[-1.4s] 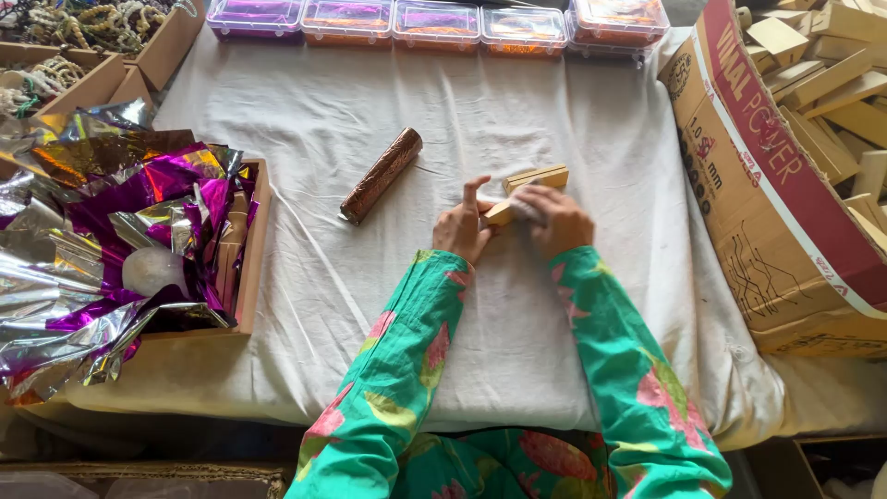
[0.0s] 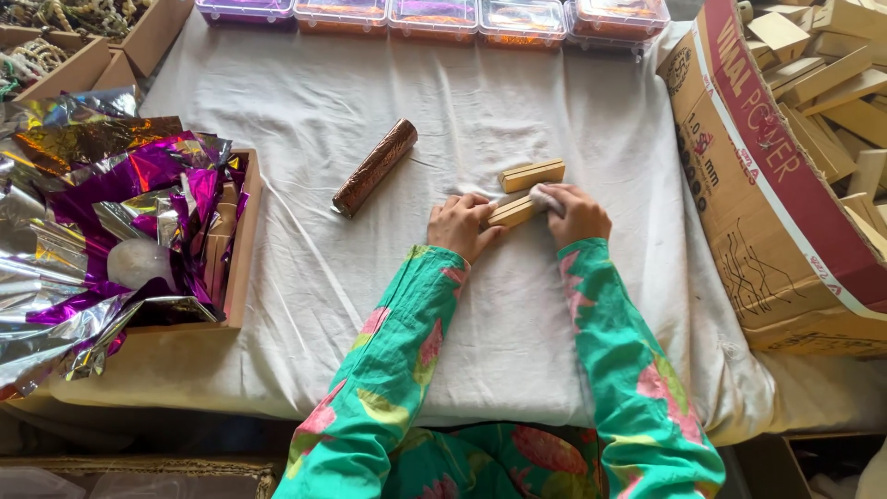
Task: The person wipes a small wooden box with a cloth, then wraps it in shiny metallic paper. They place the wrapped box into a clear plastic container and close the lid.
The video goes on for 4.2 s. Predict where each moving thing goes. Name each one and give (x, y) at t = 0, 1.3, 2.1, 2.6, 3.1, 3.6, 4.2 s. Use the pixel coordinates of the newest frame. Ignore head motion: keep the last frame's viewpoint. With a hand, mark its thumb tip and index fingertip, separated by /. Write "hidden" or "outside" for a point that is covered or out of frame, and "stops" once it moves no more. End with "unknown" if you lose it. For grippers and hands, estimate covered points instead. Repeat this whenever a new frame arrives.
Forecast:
small wooden block: (516, 211) (523, 209) (531, 190) (576, 230) (523, 188) (530, 209) (517, 204)
grey wiping cloth: (547, 200) (543, 196) (562, 193) (593, 186) (546, 205) (557, 198) (490, 211)
left hand: (502, 232)/(495, 209) (521, 222)/(515, 182) (497, 193)/(495, 181) (551, 260)/(551, 216) (526, 221)/(481, 147) (516, 215)/(502, 203) (481, 215)/(467, 193)
right hand: (549, 204)/(541, 184) (535, 190)/(530, 195) (597, 182)/(563, 160) (633, 189)/(588, 175) (542, 190)/(527, 189) (581, 186)/(561, 176) (493, 231)/(487, 203)

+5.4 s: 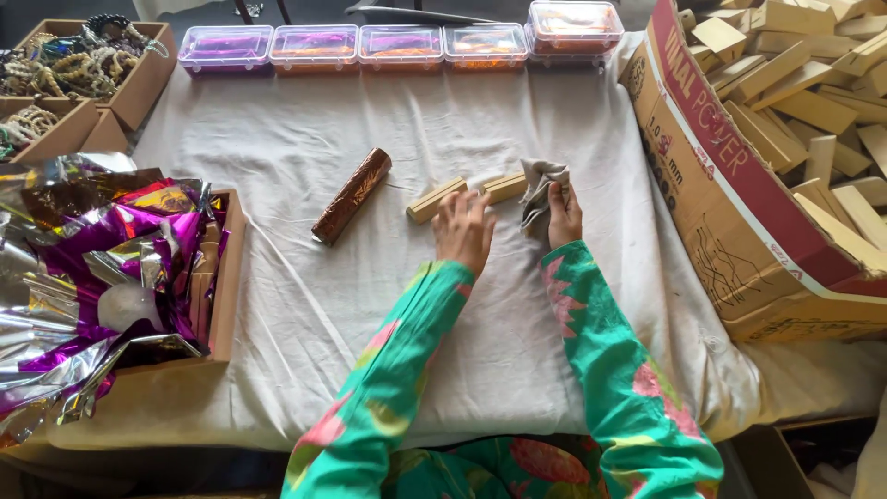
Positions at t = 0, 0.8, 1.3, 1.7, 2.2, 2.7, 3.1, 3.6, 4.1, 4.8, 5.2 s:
small wooden block: (507, 187) (506, 221) (490, 206) (486, 227) (490, 224) (477, 229) (487, 215) (469, 224) stops
grey wiping cloth: (541, 190) (529, 197) (517, 207) (511, 215) (464, 233) (500, 227) (469, 240) (501, 219) (496, 220) stops
left hand: (495, 221)/(488, 196) (499, 251)/(488, 227) (499, 252)/(451, 190) (480, 226)/(461, 194) (442, 220)/(458, 223) (460, 231)/(460, 219) (456, 241)/(437, 211) (455, 241)/(434, 211) (456, 241)/(434, 210) (455, 243)/(440, 211) (460, 244)/(453, 216)
right hand: (551, 183)/(548, 171) (532, 194)/(521, 181) (494, 222)/(491, 207) (498, 225)/(498, 219) (467, 256)/(457, 218) (499, 240)/(483, 210) (482, 255)/(457, 224) (509, 234)/(480, 207) (503, 232)/(485, 202) (495, 234)/(478, 205) (499, 238)/(476, 209)

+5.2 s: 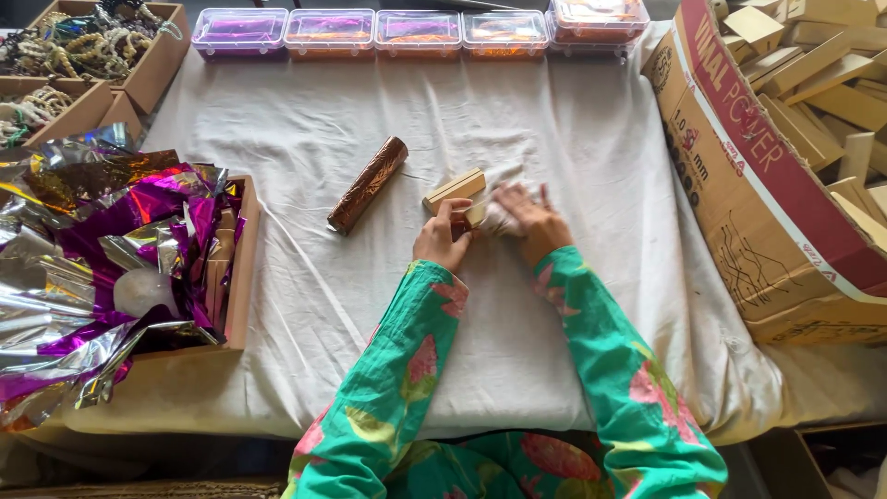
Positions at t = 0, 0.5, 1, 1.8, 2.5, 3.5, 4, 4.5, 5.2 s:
small wooden block: (480, 213) (489, 214) (499, 229) (502, 212) (507, 208) (494, 212) (483, 220) (486, 219) (501, 207)
grey wiping cloth: (503, 209) (520, 212) (514, 219) (502, 223) (491, 233) (526, 209) (501, 221) (511, 215) (479, 233)
left hand: (472, 233)/(466, 205) (475, 232)/(477, 212) (502, 250)/(487, 221) (483, 236)/(464, 201) (480, 237)/(476, 212) (495, 233)/(471, 206) (478, 234)/(466, 199) (476, 234)/(463, 195) (468, 230)/(460, 183)
right hand: (511, 228)/(489, 199) (527, 225)/(511, 190) (515, 229)/(505, 198) (508, 237)/(488, 213) (508, 240)/(487, 216) (534, 216)/(522, 188) (506, 233)/(489, 206) (507, 224)/(500, 200) (496, 237)/(476, 210)

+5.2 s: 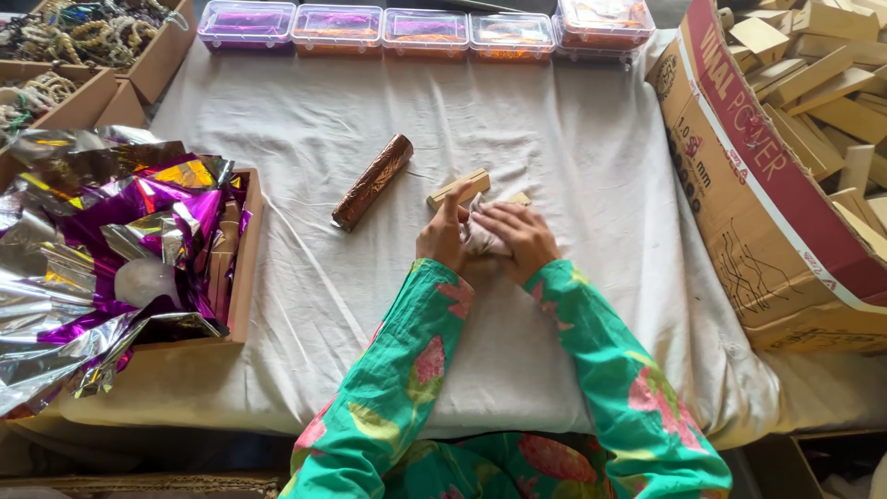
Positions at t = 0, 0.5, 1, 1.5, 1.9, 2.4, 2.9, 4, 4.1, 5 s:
small wooden block: (506, 208) (482, 175) (492, 181) (532, 219) (472, 193) (508, 230) (513, 228) (539, 228) (546, 232) (495, 218)
grey wiping cloth: (484, 233) (549, 198) (534, 210) (546, 200) (504, 219) (535, 203) (531, 203) (571, 194) (573, 194) (532, 206)
left hand: (472, 230)/(466, 183) (470, 199)/(463, 177) (479, 213)/(478, 193) (524, 253)/(529, 212) (493, 238)/(454, 172) (515, 241)/(506, 216) (513, 247)/(487, 179) (512, 248)/(522, 228) (527, 264)/(532, 239) (491, 229)/(491, 199)
right hand: (500, 237)/(481, 210) (592, 180)/(556, 166) (570, 187)/(510, 179) (566, 190)/(531, 187) (507, 212)/(495, 210) (541, 194)/(539, 186) (535, 197)/(523, 195) (566, 182)/(557, 180) (582, 182)/(565, 185) (533, 198)/(524, 207)

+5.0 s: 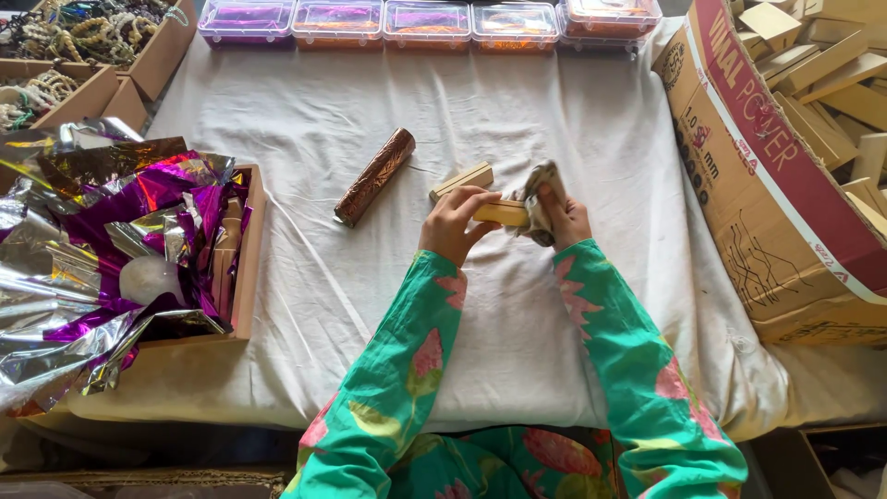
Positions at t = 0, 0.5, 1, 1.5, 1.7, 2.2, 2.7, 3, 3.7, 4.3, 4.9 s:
small wooden block: (462, 182) (462, 182) (462, 182) (462, 182) (462, 182) (462, 182) (462, 182) (462, 182) (459, 180) (468, 165) (514, 193)
small wooden block: (502, 212) (546, 224) (527, 208) (510, 192) (513, 208) (539, 207) (478, 167) (490, 172) (543, 186) (540, 197) (536, 195)
grey wiping cloth: (539, 200) (568, 185) (508, 192) (532, 192) (528, 194) (575, 188) (644, 145) (628, 150) stops
left hand: (499, 224)/(498, 193) (529, 247)/(529, 223) (514, 230)/(463, 171) (517, 226)/(482, 165) (504, 206)/(489, 186) (522, 230)/(514, 199) (449, 179)/(447, 181) (460, 187)/(460, 188) (460, 209)/(459, 198) (454, 186)/(448, 169) (509, 230)/(501, 199)
right hand: (540, 191)/(531, 200) (577, 179)/(558, 176) (527, 199)/(516, 183) (540, 188)/(525, 191) (543, 185)/(532, 175) (590, 184)/(572, 185) (622, 163)/(674, 143) (547, 183)/(575, 148) (517, 207)/(551, 157) (534, 191)/(541, 171) (530, 192)/(525, 181)

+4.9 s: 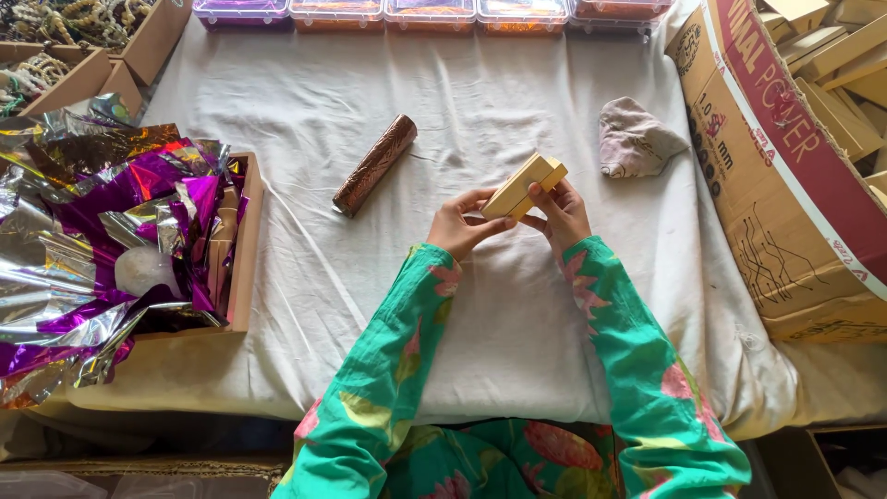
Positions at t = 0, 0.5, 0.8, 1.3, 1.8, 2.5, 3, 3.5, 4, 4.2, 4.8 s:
small wooden block: (516, 187) (488, 187) (490, 184) (492, 185) (493, 184) (497, 183) (495, 185) (495, 184) (494, 184) (495, 183) (506, 192)
small wooden block: (541, 187) (487, 198) (491, 195) (492, 195) (493, 195) (497, 194) (495, 196) (495, 196) (494, 195) (494, 193) (505, 205)
left hand: (512, 223)/(504, 191) (467, 217)/(458, 158) (462, 207)/(459, 180) (464, 206)/(455, 167) (465, 208)/(454, 167) (465, 206)/(452, 166) (465, 209)/(447, 170) (464, 209)/(444, 169) (464, 209)/(444, 162) (465, 208)/(444, 162) (490, 209)/(474, 170)
right hand: (534, 184)/(530, 173) (512, 210)/(527, 162) (520, 201)/(518, 166) (518, 201)/(520, 171) (520, 203)/(523, 170) (525, 203)/(528, 166) (525, 203)/(527, 171) (523, 205)/(524, 172) (519, 207)/(523, 168) (520, 204)/(523, 167) (675, 192)/(689, 176)

